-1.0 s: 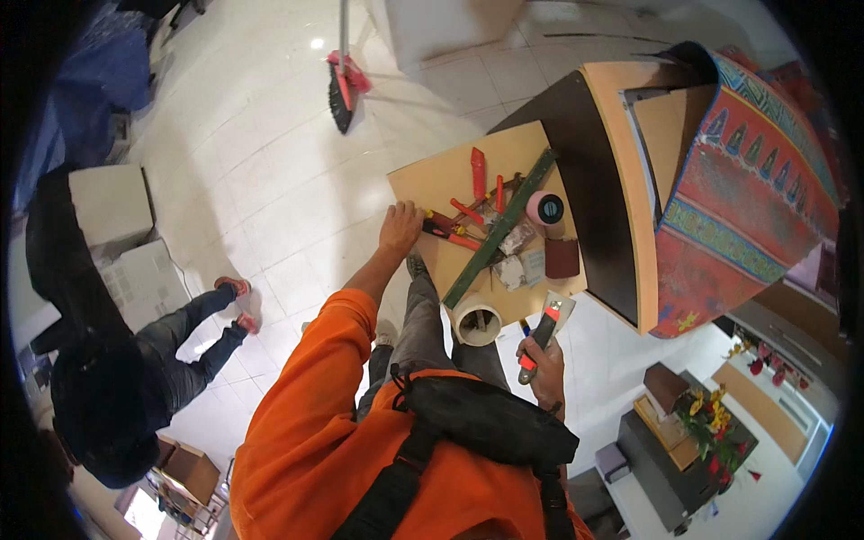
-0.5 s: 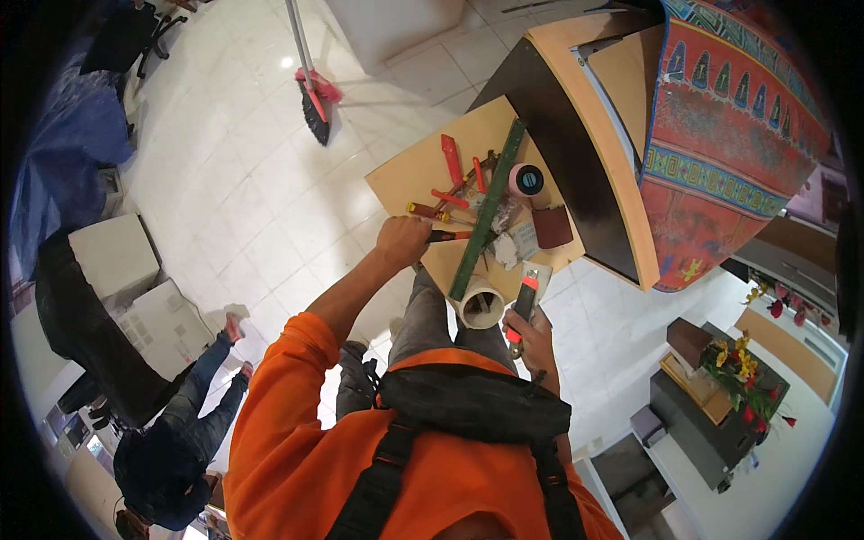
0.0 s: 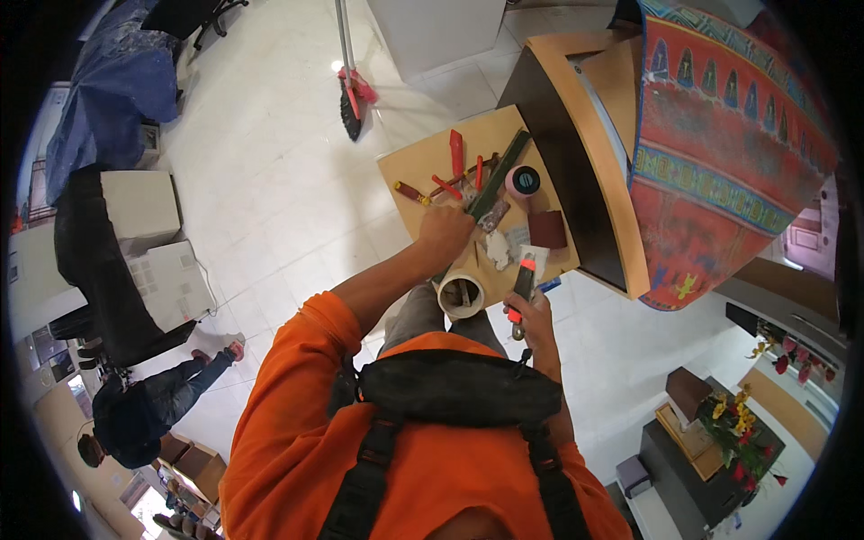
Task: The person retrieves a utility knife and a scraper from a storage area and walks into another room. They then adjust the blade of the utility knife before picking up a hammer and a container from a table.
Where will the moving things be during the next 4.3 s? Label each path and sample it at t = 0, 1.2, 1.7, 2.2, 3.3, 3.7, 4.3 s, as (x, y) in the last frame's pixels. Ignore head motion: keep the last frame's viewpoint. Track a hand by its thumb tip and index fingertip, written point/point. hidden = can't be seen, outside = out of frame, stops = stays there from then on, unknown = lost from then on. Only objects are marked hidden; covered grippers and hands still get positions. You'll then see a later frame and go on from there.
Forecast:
claw hammer with orange and black handle: (467, 220) (329, 210) (278, 241) (260, 235) (351, 290) (325, 319) (268, 340)
scraper with black and orange handle: (524, 286) (444, 255) (270, 224) (256, 252) (366, 316) (340, 343) (285, 346)
round white container of hardware: (460, 294) (460, 294) (460, 294) (460, 294) (460, 294) (472, 300) (205, 230)
left hand: (457, 233)/(452, 234) (309, 241)/(314, 251) (265, 272)/(268, 273) (259, 238)/(273, 237) (360, 287)/(360, 283) (332, 306)/(332, 315) (261, 325)/(268, 330)
right hand: (510, 293)/(514, 292) (427, 266)/(429, 258) (255, 232)/(262, 231) (263, 275)/(270, 257) (425, 317)/(427, 305) (484, 306)/(487, 298) (204, 233)/(193, 201)

